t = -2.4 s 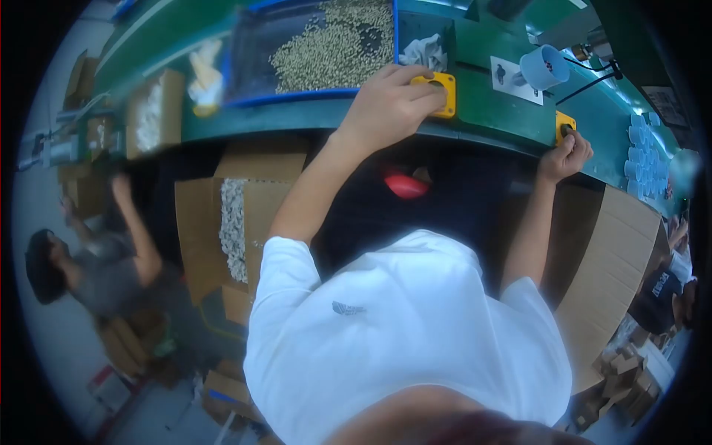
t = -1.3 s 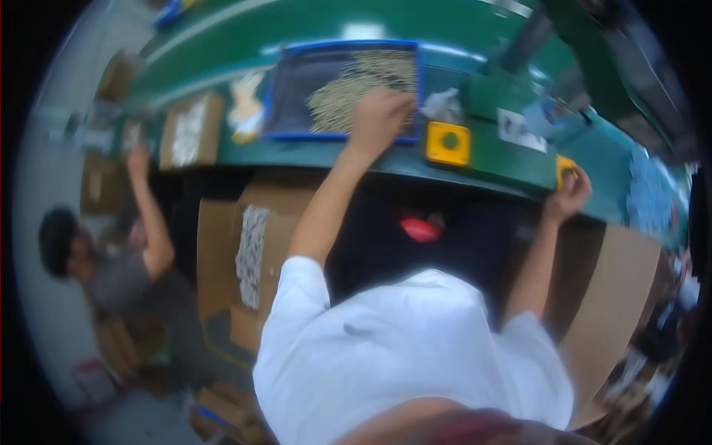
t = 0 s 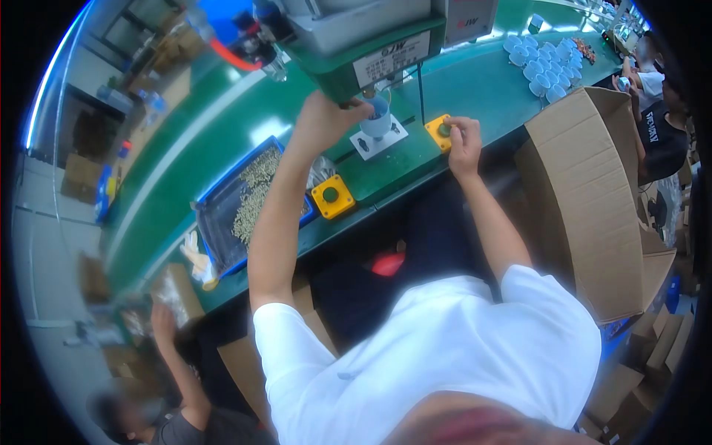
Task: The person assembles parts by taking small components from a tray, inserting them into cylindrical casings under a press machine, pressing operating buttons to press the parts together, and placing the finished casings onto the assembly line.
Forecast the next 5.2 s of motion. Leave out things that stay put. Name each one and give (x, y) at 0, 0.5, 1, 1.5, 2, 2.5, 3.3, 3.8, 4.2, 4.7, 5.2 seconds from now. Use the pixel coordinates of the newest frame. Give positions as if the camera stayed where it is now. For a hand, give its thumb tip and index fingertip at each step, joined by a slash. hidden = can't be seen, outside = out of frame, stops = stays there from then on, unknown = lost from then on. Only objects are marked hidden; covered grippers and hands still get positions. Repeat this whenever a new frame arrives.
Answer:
light blue cylindrical casing: (376, 117) (376, 117) (376, 117) (376, 117) (376, 117) (376, 117) (475, 117) (455, 41) stops
bunch of four blue wired casings: hidden hidden hidden hidden hidden hidden hidden hidden hidden (541, 78) (519, 80)
left hand: (368, 108)/(358, 105) (368, 113)/(365, 105) (339, 188)/(332, 184) (288, 190)/(280, 179) (279, 211)/(278, 206) stops
right hand: (453, 126)/(448, 122) (454, 127)/(449, 122) (447, 127)/(446, 127) (445, 128)/(442, 124) (442, 130)/(441, 119) (370, 143)/(393, 96) (470, 122)/(486, 107) (446, 95)/(452, 80) (497, 63)/(495, 55) (541, 80)/(538, 69) (520, 79)/(511, 75)

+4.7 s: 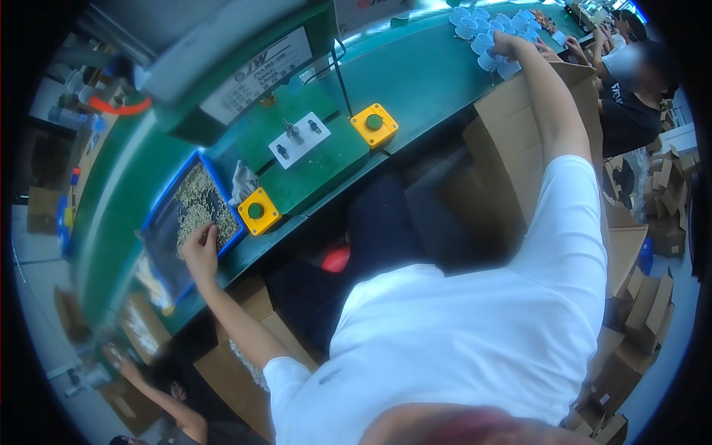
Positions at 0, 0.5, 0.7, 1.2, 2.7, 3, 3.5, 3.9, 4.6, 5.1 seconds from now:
bunch of four blue wired casings: (492, 52) (465, 57) (408, 63) stops
bunch of three blue wired casings: hidden hidden hidden (467, 21) (452, 49) stops
pair of blue wired casings: hidden hidden hidden hidden (470, 20) (444, 20) (443, 28) (433, 24) (438, 31) (438, 31)
right hand: (492, 53)/(489, 42) (467, 54)/(457, 49) (440, 46)/(430, 40) (472, 29)/(470, 24) (466, 17)/(461, 7) (449, 22)/(442, 16) (474, 28)/(470, 21) (428, 19)/(427, 14) (503, 37)/(505, 32) (506, 39)/(500, 32)

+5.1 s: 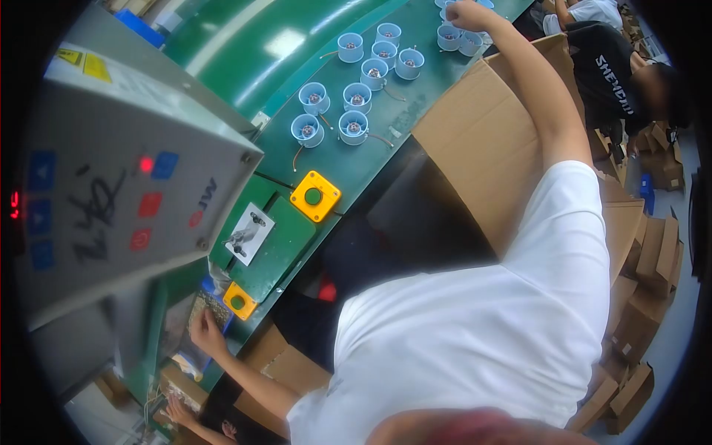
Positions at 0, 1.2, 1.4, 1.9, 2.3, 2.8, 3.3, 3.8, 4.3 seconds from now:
bunch of four blue wired casings: (461, 39) (466, 38) (466, 37) (467, 37) (470, 36) (435, 46) (420, 57) stops
right hand: (452, 23)/(444, 16) (460, 36)/(461, 29) (461, 36)/(460, 27) (462, 35)/(459, 22) (465, 31)/(457, 24) (435, 45)/(424, 36) outside outside (442, 3)/outside

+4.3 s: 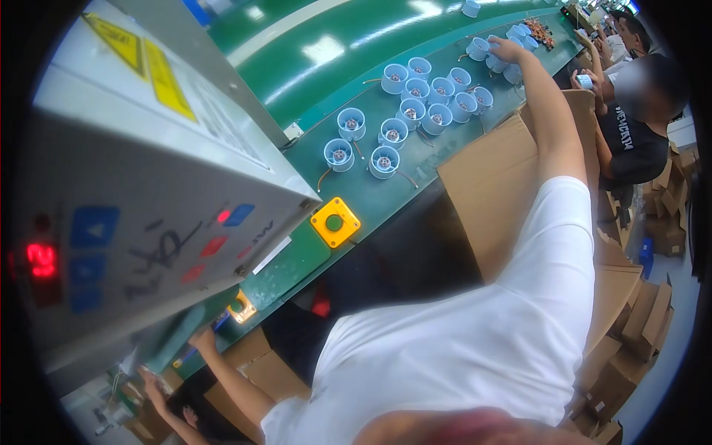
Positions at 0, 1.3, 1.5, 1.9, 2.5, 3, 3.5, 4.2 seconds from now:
bunch of three blue wired casings: (488, 55) (470, 67) (472, 71) (472, 71) (472, 71) (472, 71) (472, 71) hidden
small bunch of blue wired casings: hidden hidden hidden (518, 43) (515, 57) (512, 58) (496, 61) hidden
right hand: (488, 49)/(487, 41) (469, 63)/(468, 58) (499, 38)/(501, 33) (511, 68)/(515, 67) (512, 59)/(516, 52) (512, 59)/(510, 44) (499, 57)/(495, 49) (501, 27)/(505, 18)

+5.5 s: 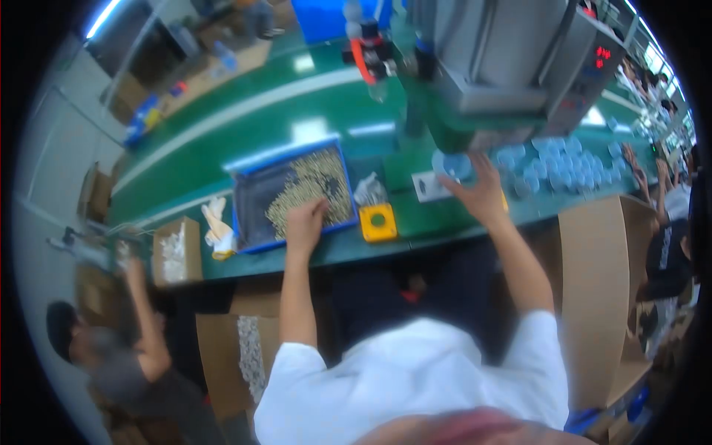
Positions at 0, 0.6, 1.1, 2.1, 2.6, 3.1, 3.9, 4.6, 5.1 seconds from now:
light blue cylindrical casing: (452, 165) (448, 165) (446, 168) (445, 172) (445, 172) (445, 172) (445, 172) (450, 168) (491, 193)
left hand: (325, 205)/(322, 200) (328, 204)/(324, 202) (327, 202)/(323, 199) (344, 207)/(341, 204) (384, 218)/(383, 216) (404, 204)/(399, 204) stops
right hand: (444, 178)/(461, 148) (439, 172)/(454, 150) (434, 182)/(455, 152) (463, 182)/(482, 162) (494, 203)/(499, 197) (500, 196)/(501, 186) (496, 194)/(498, 187) (433, 174)/(457, 147) (476, 196)/(503, 174)

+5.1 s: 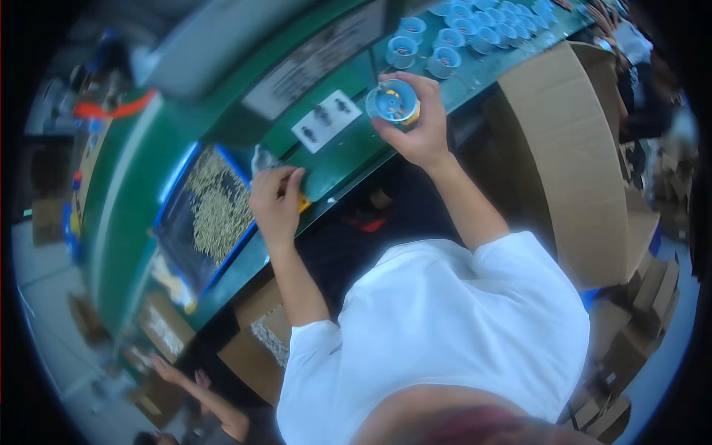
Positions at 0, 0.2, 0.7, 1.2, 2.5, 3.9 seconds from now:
light blue cylindrical casing: (393, 102) (454, 97) (480, 77) (566, 31) (563, 21) hidden
left hand: (299, 170)/(291, 170) (300, 171)/(293, 171) (298, 169)/(291, 170) (295, 171)/(290, 170) (274, 169)/(271, 176) (288, 198)/(284, 198)
right hand: (373, 117)/(396, 74) (436, 105)/(459, 79) (470, 87)/(491, 67) (559, 40)/(583, 28) (566, 9)/(566, 8) (426, 84)/(443, 65)

